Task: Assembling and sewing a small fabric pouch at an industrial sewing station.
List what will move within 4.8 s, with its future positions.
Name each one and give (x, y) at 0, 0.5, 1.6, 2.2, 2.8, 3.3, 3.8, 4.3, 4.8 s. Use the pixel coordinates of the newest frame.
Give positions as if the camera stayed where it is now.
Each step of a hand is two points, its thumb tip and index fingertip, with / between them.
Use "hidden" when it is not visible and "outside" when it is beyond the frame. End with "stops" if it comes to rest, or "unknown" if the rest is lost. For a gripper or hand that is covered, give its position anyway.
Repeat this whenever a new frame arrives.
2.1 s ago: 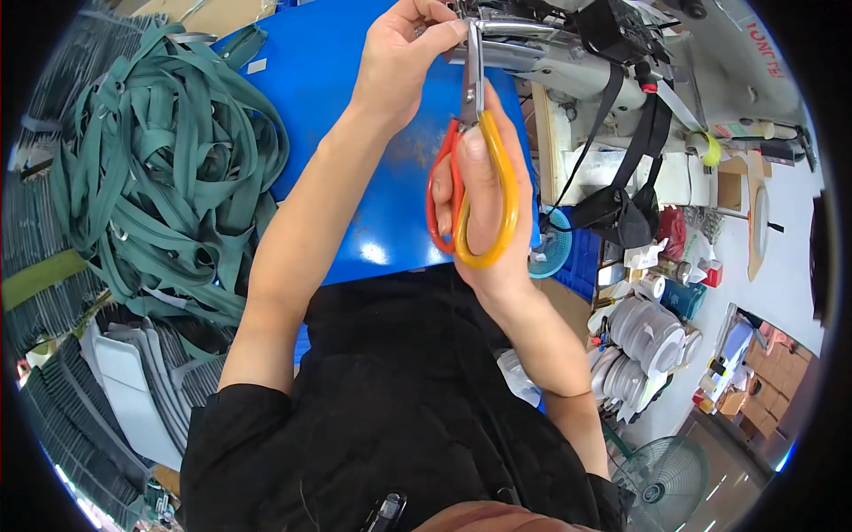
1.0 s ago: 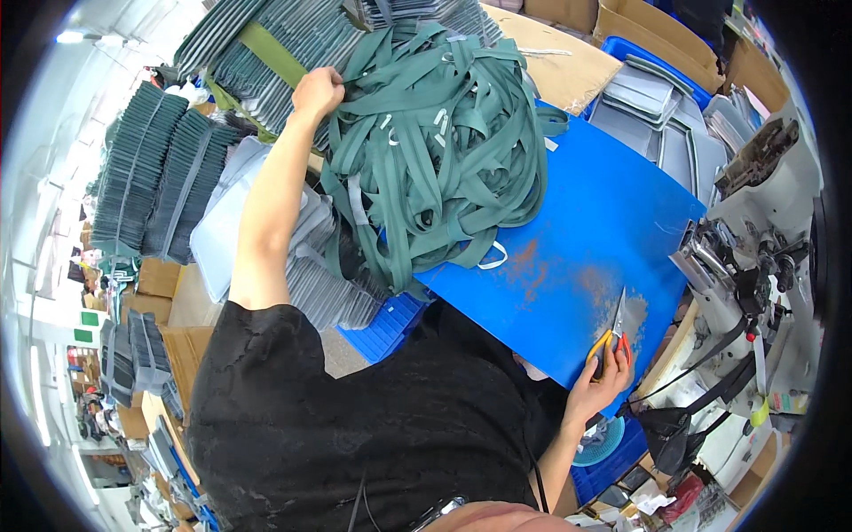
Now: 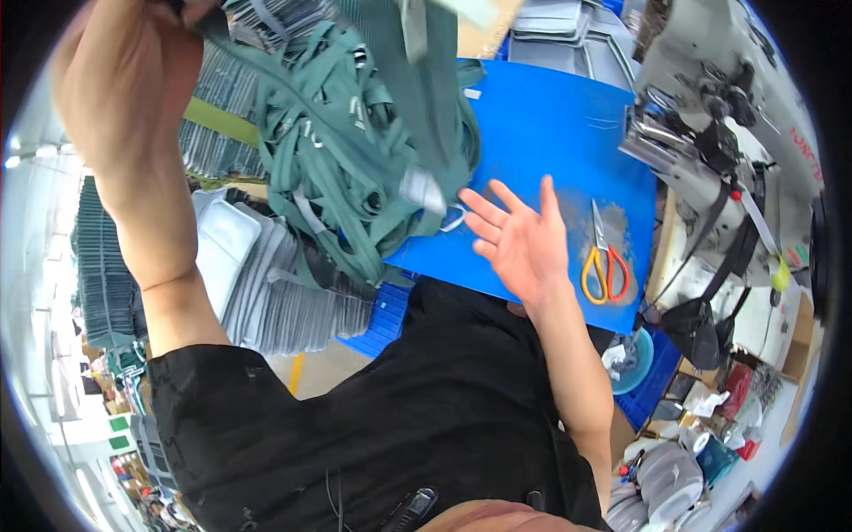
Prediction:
green zipper loop: (399, 113) (435, 219) (558, 177) (567, 146) (569, 180) (552, 181) (547, 184) (545, 186) (545, 202)
green panel with gray mesh-pocket lining: hidden hidden (149, 72) (501, 219) (539, 232) (517, 247) (512, 250) (511, 250) (494, 251)
right hand: (538, 182)/(491, 181) (478, 317)/(466, 315) (578, 204)/(585, 184) (554, 213)/(548, 205) (577, 250)/(591, 248) (571, 254)/(570, 237) (568, 259)/(566, 250) (566, 263)/(566, 237) (556, 258)/(559, 244)

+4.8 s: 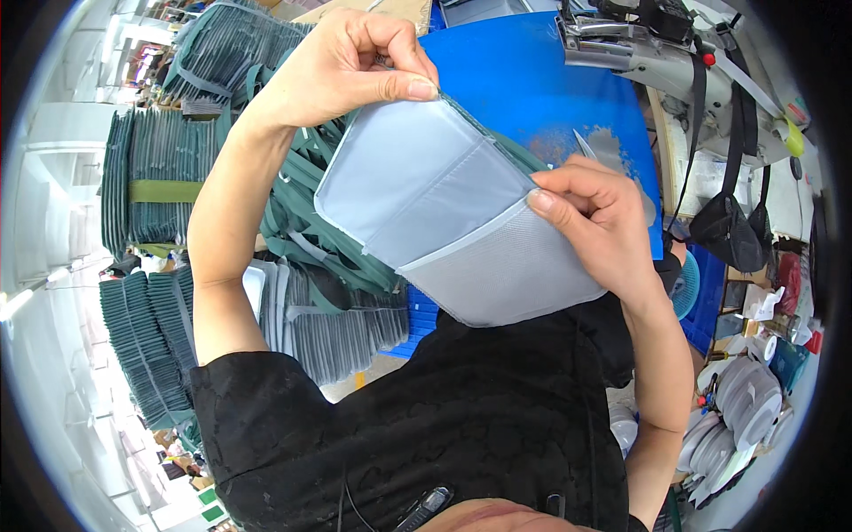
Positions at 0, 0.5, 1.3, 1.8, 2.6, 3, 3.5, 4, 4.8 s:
green zipper loop: (509, 149) (516, 148) hidden hidden (566, 151) (560, 120) (559, 99) (557, 80) (549, 110)
green panel with gray mesh-pocket lining: (459, 219) (466, 210) (505, 116) (514, 84) (503, 26) outside (463, 67) (525, 88) (529, 12)
left hand: (423, 96)/(404, 89) (444, 78)/(427, 73) outside (518, 159)/(547, 95) (478, 69)/(555, 61) (489, 35)/(547, 30) (564, 73)/(567, 45) (512, 180)/(559, 119) (491, 38)/(554, 30)
right hand: (533, 202)/(532, 186) (536, 191)/(534, 180) (575, 62)/(565, 67) (574, 57)/(563, 66) (567, 74)/(557, 61) (565, 65)/(557, 57) (563, 70)/(557, 57) (566, 99)/(558, 74) (569, 68)/(559, 61)

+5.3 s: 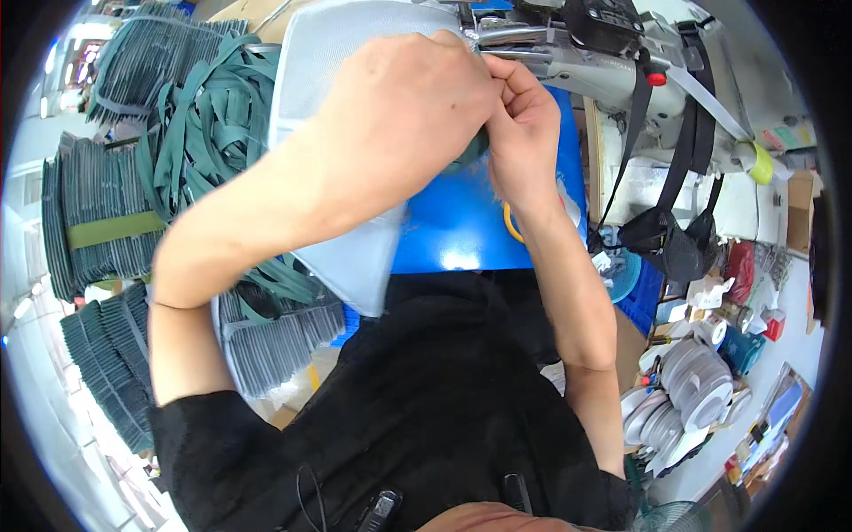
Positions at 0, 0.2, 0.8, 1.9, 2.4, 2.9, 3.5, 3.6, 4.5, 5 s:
green zipper loop: (471, 149) (473, 174) (492, 183) (430, 143) (478, 173) (480, 122) (456, 116) (440, 103) (479, 116) (436, 86)
green panel with gray mesh-pocket lining: (349, 140) (425, 198) (385, 157) (431, 25) (355, 88) (439, 73) (410, 101) (402, 99) (395, 63) (411, 65)
left hand: (443, 98)/(471, 56) (466, 90)/(464, 54) (358, 265)/(432, 232) (379, 56)/(438, 36) (451, 100)/(468, 50) (456, 157)/(464, 74) (386, 161)/(414, 110) (391, 160)/(410, 109) (430, 132)/(472, 103) (394, 75)/(431, 30)
right hand: (470, 78)/(468, 62) (464, 89)/(462, 63) (484, 205)/(480, 160) (466, 77)/(461, 64) (473, 78)/(469, 62) (479, 137)/(476, 107) (447, 150)/(477, 151) (446, 145)/(468, 138) (466, 121)/(462, 106) (457, 62)/(457, 58)

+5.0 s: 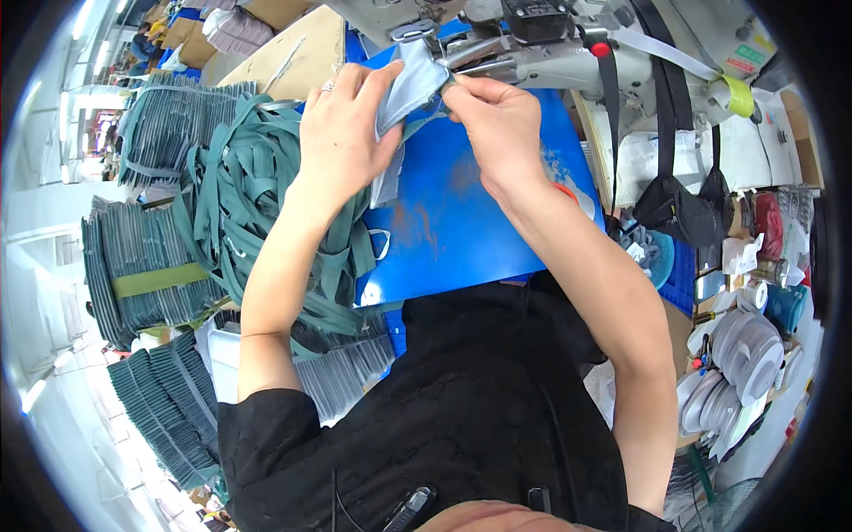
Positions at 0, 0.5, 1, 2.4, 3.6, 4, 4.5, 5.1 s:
green zipper loop: (429, 113) (446, 111) (448, 96) hidden hidden hidden hidden (457, 139)
green panel with gray mesh-pocket lining: (403, 100) (379, 140) (385, 187) (448, 178) (401, 167) (402, 169) (396, 161) (375, 93)
left hand: (392, 111)/(411, 65) (382, 105)/(430, 80) (402, 105)/(430, 70) (434, 115)/(430, 82) (327, 165)/(312, 131) (321, 158)/(308, 127) (319, 149)/(306, 120) (297, 79)/(282, 62)
right hand: (441, 88)/(442, 84) (445, 102)/(450, 89) (450, 94)/(452, 86) (466, 133)/(459, 109) (593, 56)/(547, 60) (508, 119)/(492, 111) (482, 144)/(454, 123) (534, 82)/(521, 64)

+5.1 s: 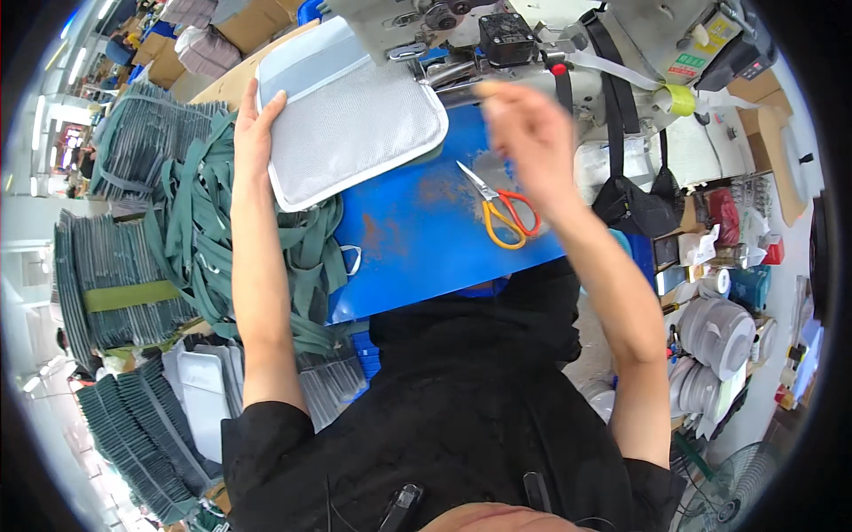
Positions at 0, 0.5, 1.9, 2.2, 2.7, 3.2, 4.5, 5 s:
scissors with red and yellow handles: (494, 201) (494, 201) (470, 182) (477, 191) (484, 172) stops
green zipper loop: (423, 157) hidden hidden (303, 222) (426, 276) (426, 290) (400, 225) (393, 212)
green panel with gray mesh-pocket lining: (349, 113) (347, 109) (300, 203) (308, 228) (390, 223) (393, 233) (420, 285) (417, 273)
left hand: (280, 95)/(264, 79) (288, 122)/(296, 109) (274, 212)/(272, 189) (309, 192)/(296, 166) (431, 296)/(428, 274) (419, 299)/(419, 288) (442, 276)/(426, 247) (415, 265)/(380, 231)

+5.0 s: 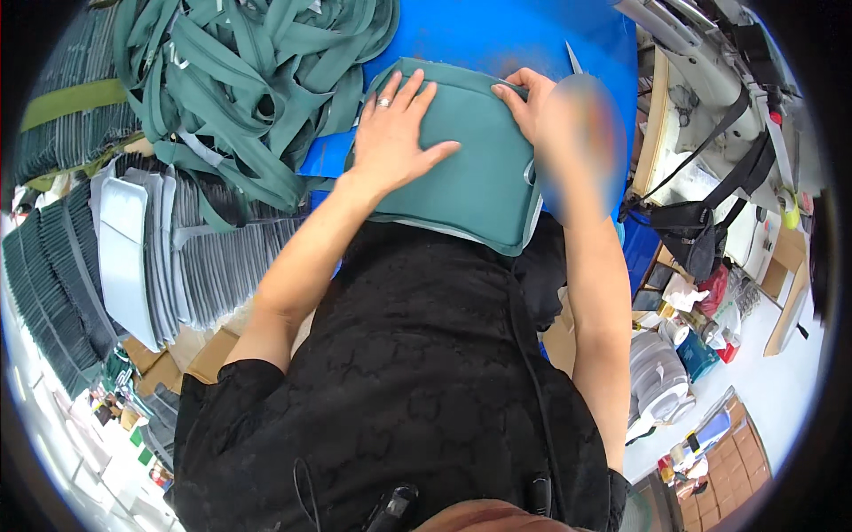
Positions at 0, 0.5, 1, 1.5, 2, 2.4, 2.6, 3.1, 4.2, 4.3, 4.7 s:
green zipper loop: (453, 73) (467, 73) (470, 101) (470, 101) (470, 101) (475, 71) (538, 68) (641, 131) (724, 98) hidden hidden
green panel with gray mesh-pocket lining: (453, 157) (453, 158) (456, 168) (456, 168) (456, 168) (503, 67) (634, 78) hidden hidden hidden hidden
plain gray fabric panel: (126, 257) (123, 270) (146, 157) (447, 239) (454, 214) (461, 162) (491, 157) (518, 176) (533, 152) (533, 132) (532, 37)
left hand: (451, 145)/(429, 86) (157, 231)/(130, 214) (166, 247)/(151, 194) (368, 130)/(362, 152) (386, 116)/(380, 119) (394, 76)/(390, 73) (403, 64)/(399, 59) (429, 87)/(423, 73) outside outside outside
right hand: (500, 89)/(512, 85) (508, 85)/(520, 84) (396, 151)/(360, 95) (547, 199)/(539, 158) (483, 141)/(502, 149) (494, 113)/(499, 112) (556, 128)/(559, 121) (595, 177)/(614, 167) (597, 157)/(601, 134) (593, 144)/(593, 127) (599, 77)/(582, 76)

